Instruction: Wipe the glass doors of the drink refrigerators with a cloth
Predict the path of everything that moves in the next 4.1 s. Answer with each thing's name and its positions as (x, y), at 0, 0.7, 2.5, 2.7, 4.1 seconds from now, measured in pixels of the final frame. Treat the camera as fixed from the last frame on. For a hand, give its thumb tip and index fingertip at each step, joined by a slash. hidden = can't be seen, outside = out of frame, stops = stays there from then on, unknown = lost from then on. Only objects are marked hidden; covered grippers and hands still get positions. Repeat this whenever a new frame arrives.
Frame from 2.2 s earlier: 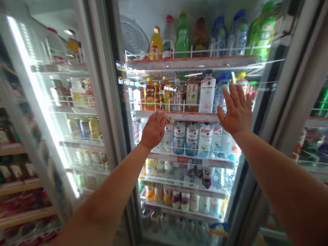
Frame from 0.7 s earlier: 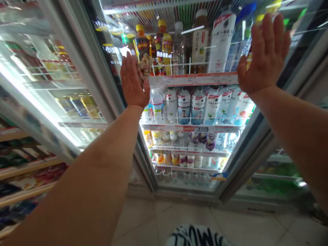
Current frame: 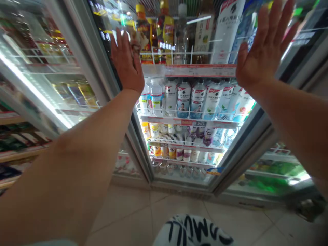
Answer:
crumpled beige patterned cloth: (135, 45) (184, 74) (35, 42) (33, 34) outside
left hand: (133, 50)/(121, 30) (172, 74)/(176, 59) (37, 50)/(21, 32) (42, 54)/(25, 34) outside

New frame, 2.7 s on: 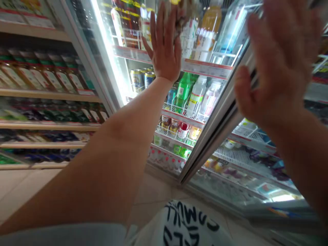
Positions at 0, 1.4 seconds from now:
crumpled beige patterned cloth: (183, 15) outside
left hand: (175, 42)/(172, 13) outside

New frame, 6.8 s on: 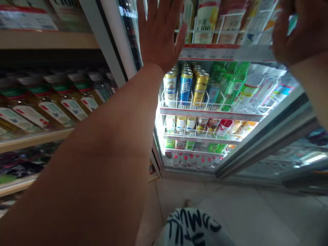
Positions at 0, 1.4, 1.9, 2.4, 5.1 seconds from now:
crumpled beige patterned cloth: (180, 14) hidden hidden outside hidden

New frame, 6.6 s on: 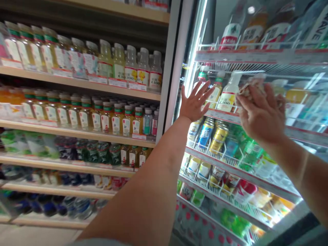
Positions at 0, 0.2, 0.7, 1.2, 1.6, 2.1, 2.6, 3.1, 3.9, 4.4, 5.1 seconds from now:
crumpled beige patterned cloth: (258, 92) (221, 120) (241, 127) (315, 100) (318, 106) outside outside (240, 144) (233, 145) (214, 143) (212, 150)
right hand: (237, 114)/(232, 100) (220, 128)/(211, 118) (244, 134)/(233, 124) (289, 124)/(285, 109) (297, 126)/(291, 112) (313, 134)/(316, 115) (312, 140)/(317, 120) (239, 152)/(230, 142) (228, 152)/(219, 143) (215, 152)/(203, 143) (212, 156)/(201, 147)

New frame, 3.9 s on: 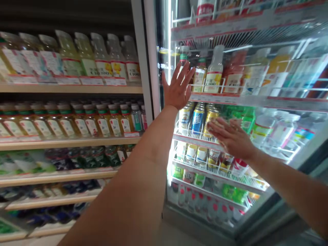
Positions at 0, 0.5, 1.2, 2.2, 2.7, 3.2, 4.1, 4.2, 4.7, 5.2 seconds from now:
crumpled beige patterned cloth: (221, 126) (204, 128) (202, 134) (217, 111) (301, 132) (318, 141) (284, 127) (264, 139) (209, 121) (190, 123)
left hand: (188, 86)/(193, 69) (187, 86)/(193, 70) (188, 86)/(193, 69) (187, 86)/(193, 70) (188, 85)/(190, 66) (190, 86)/(192, 65) (188, 85)/(192, 66) (188, 85)/(193, 65) (185, 92)/(189, 75) (191, 138)/(188, 122)
right hand: (218, 134)/(208, 126) (206, 136)/(192, 129) (203, 141)/(191, 133) (213, 127)/(206, 118) (283, 148)/(282, 134) (294, 151)/(309, 136) (271, 143)/(270, 128) (254, 149)/(251, 136) (204, 131)/(199, 119) (186, 139)/(191, 124)

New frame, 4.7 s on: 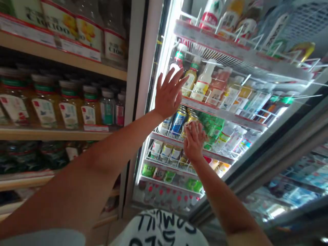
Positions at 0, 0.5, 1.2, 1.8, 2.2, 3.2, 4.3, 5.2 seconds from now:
crumpled beige patterned cloth: (193, 127) (177, 127) (183, 115) (189, 108) (196, 121) (188, 120) (190, 127) (185, 114)
left hand: (179, 96)/(187, 81) (176, 142)/(177, 127) (187, 126)/(191, 114) (192, 120)/(196, 107) (196, 132)/(201, 124) (190, 129)/(191, 117) (189, 133)/(197, 124) (186, 124)/(193, 115)
right hand: (187, 136)/(185, 124) (171, 144)/(179, 129) (211, 128)/(223, 117) (210, 130)/(223, 117) (210, 131)/(221, 117) unknown

